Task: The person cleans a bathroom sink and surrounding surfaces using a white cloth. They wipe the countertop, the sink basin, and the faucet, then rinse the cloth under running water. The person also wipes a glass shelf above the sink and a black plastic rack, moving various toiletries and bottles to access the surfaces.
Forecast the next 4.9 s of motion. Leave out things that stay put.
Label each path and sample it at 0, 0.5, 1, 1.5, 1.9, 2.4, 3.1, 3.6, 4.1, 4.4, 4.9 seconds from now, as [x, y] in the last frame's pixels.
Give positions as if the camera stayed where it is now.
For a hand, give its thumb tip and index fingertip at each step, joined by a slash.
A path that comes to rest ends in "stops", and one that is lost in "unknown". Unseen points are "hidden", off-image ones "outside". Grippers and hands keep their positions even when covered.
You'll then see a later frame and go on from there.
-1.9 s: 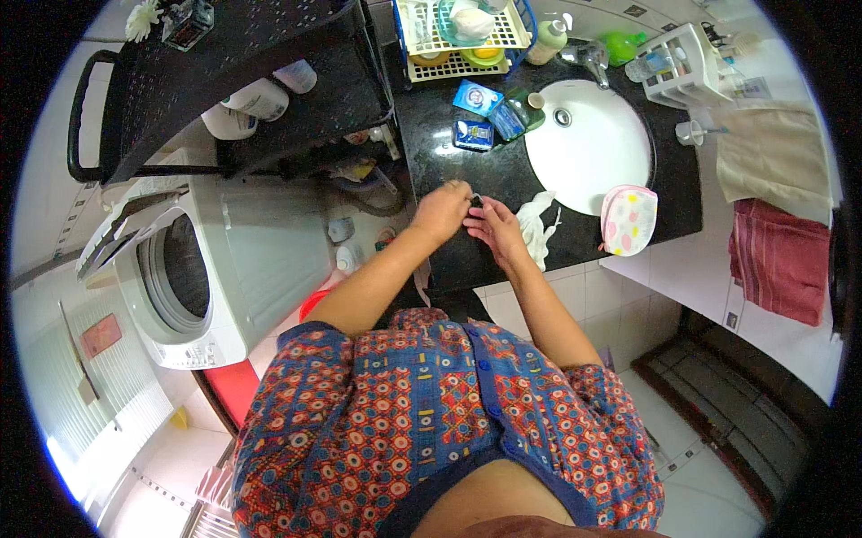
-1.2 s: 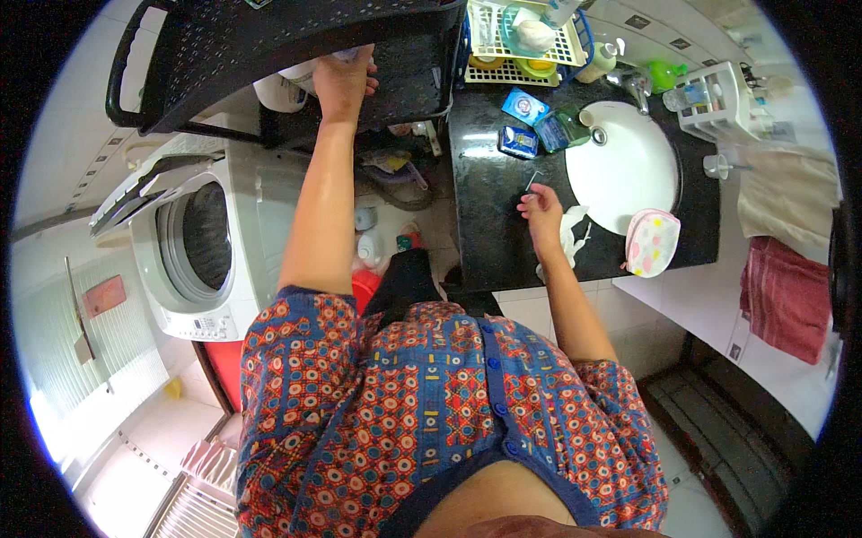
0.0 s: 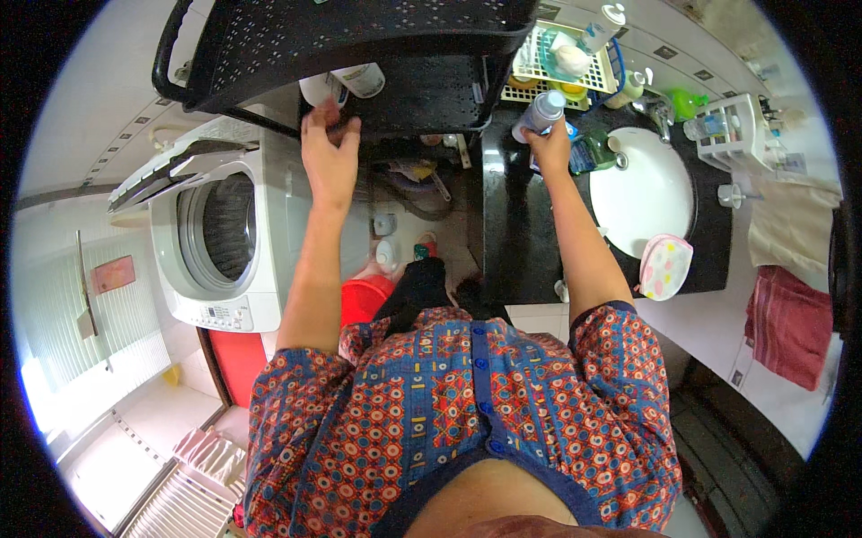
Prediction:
white spray bottle with green nozzle: [361, 79] [370, 81] [361, 78] [407, 161] [562, 254] [567, 258] [564, 270] [553, 269] [548, 267] [546, 263] [564, 250]
white cloth: [593, 256] [593, 256] [593, 256] [591, 259] [592, 274] [577, 276] [577, 248] [576, 256] [572, 289] [565, 241] [564, 261]
left hand: [353, 120]/[331, 97] [359, 48]/[342, 32] [342, 75]/[314, 58] [349, 217]/[311, 174] [554, 261]/[565, 224] [562, 270]/[572, 242] [556, 276]/[584, 265] [521, 273]/[529, 229] [531, 279]/[548, 252] [531, 274]/[552, 248] [544, 259]/[556, 231]
right hand: [524, 132]/[546, 111] [535, 157]/[558, 139] [529, 254]/[536, 236] [571, 274]/[592, 252] [589, 261]/[592, 248] [569, 230]/[556, 226] [550, 234]/[540, 231] [563, 253]/[563, 242] [558, 235]/[542, 232] [550, 236]/[535, 233] [552, 259]/[547, 259]

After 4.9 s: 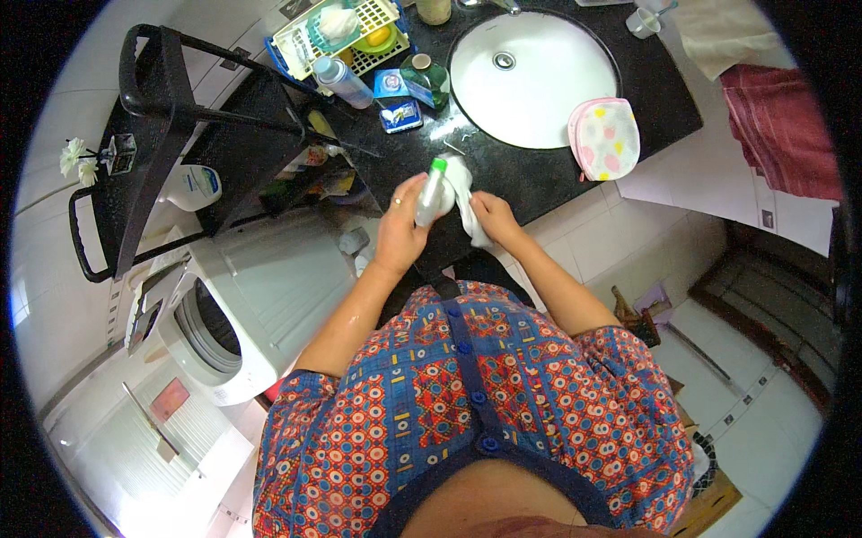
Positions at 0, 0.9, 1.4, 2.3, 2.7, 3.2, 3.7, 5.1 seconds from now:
white spray bottle with green nozzle: [436, 194] [408, 125] stops
white spray bottle with blue trigger: [190, 186] [190, 186] [214, 171] [409, 215] [460, 187] [510, 191] [533, 195] [534, 211]
white cloth: [465, 199] [486, 202] [490, 202] [432, 213] [514, 175] [536, 240] hidden [509, 177]
left hand: [434, 211]/[425, 179] [201, 194]/[178, 202] [188, 177]/[185, 173] [443, 240]/[437, 219] [482, 216]/[475, 192] [522, 179]/[517, 160] [500, 171]/[531, 144] [512, 202]/[498, 165]
right hand: [470, 200]/[470, 201] [486, 207]/[488, 206] [489, 205]/[493, 209] [426, 209]/[425, 184] [481, 208]/[497, 176] [563, 176]/[520, 166] [556, 180]/[542, 139] [551, 178]/[562, 156]

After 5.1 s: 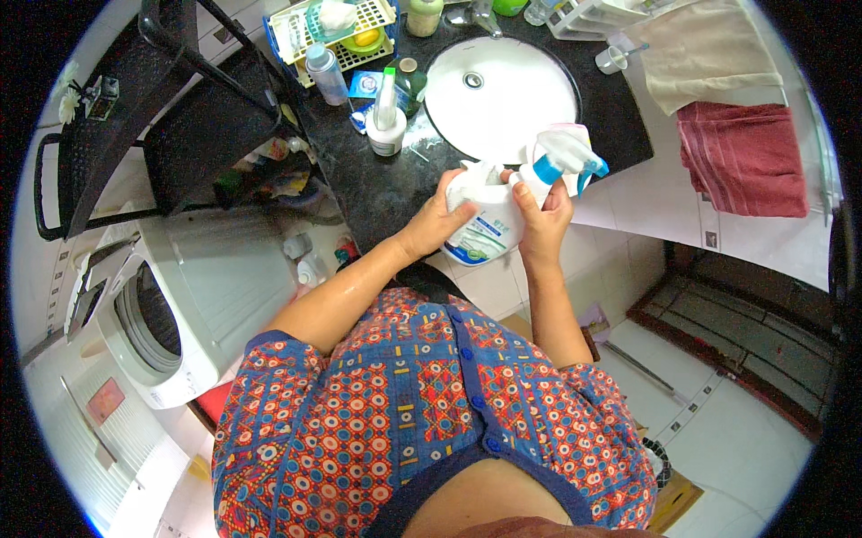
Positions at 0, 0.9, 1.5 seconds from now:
left hand: [476, 205]/[464, 171] [452, 184]/[468, 167] [462, 159]/[476, 166]
right hand: [518, 183]/[529, 165] [478, 209]/[492, 188] [472, 214]/[484, 192]

